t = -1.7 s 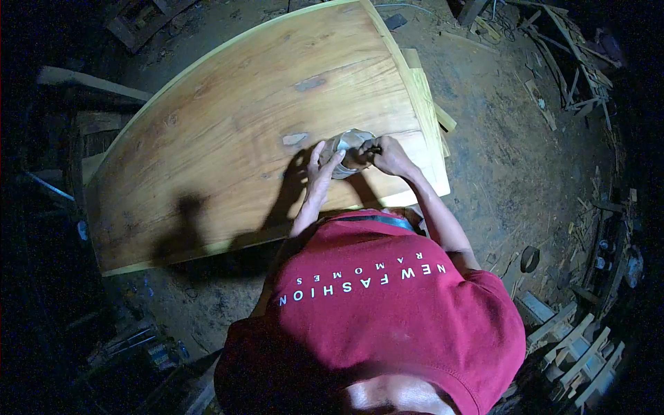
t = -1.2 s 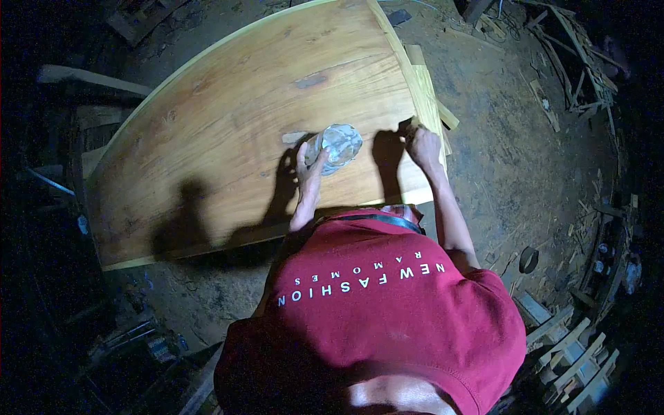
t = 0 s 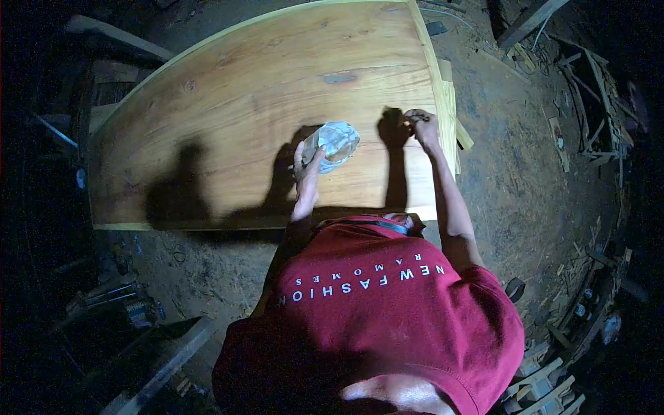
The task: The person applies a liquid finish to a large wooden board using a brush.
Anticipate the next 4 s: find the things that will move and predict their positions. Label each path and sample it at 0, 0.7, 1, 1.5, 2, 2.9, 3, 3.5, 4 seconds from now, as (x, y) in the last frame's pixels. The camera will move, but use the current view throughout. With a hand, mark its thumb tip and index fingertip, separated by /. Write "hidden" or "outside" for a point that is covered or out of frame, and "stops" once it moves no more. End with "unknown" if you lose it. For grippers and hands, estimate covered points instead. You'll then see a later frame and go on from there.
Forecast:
cut plastic container: (332, 146) (337, 143) (343, 141) (343, 139) (333, 137) (328, 139) (328, 139) (327, 136) (335, 136)
wooden-handled paintbrush: (411, 119) (356, 136) (355, 145) (367, 131) (372, 96) (370, 71) (390, 66) (370, 94) (351, 138)
left hand: (324, 149)/(304, 144) (332, 143)/(311, 135) (337, 143)/(320, 135) (338, 140)/(319, 133) (326, 139)/(308, 135) (322, 141)/(306, 140) (322, 141)/(306, 140) (322, 139)/(303, 136) (330, 140)/(310, 133)
right hand: (411, 119)/(405, 118) (360, 137)/(353, 133) (356, 148)/(349, 146) (373, 133)/(364, 132) (374, 106)/(376, 105) (375, 68)/(372, 68) (393, 66)/(391, 63) (391, 95)/(379, 91) (353, 141)/(345, 139)

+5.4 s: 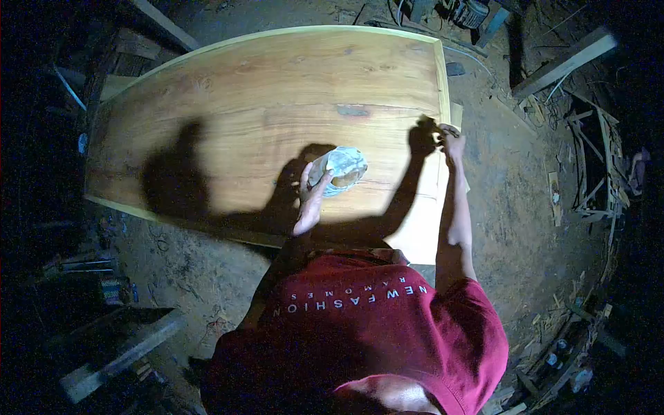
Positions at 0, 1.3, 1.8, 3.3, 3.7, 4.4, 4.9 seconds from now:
cut plastic container: (338, 170) hidden hidden hidden (264, 278) (323, 266) (394, 212)
wooden-handled paintbrush: (436, 128) (424, 176) hidden (387, 270) (343, 270) (323, 308) (414, 235)
right hand: (442, 128)/(438, 126) (407, 149)/(402, 142) (332, 158)/(323, 151) (364, 206)/(356, 197) (383, 244)/(378, 237) (362, 249)/(359, 244) (409, 209)/(408, 201)

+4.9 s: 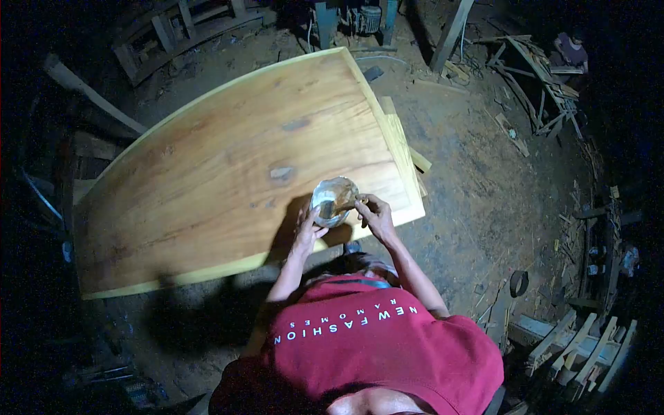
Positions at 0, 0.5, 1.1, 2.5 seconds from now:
cut plastic container: (333, 202) (310, 176) (293, 181) (288, 189)
wooden-handled paintbrush: (341, 203) (319, 170) (303, 173) (298, 179)
left hand: (315, 210)/(311, 202) (301, 185)/(299, 183) (303, 190)/(295, 190) (330, 318)/(332, 318)
right hand: (356, 204)/(356, 200) (380, 231)/(386, 226) (354, 303)/(359, 302) (292, 297)/(307, 292)

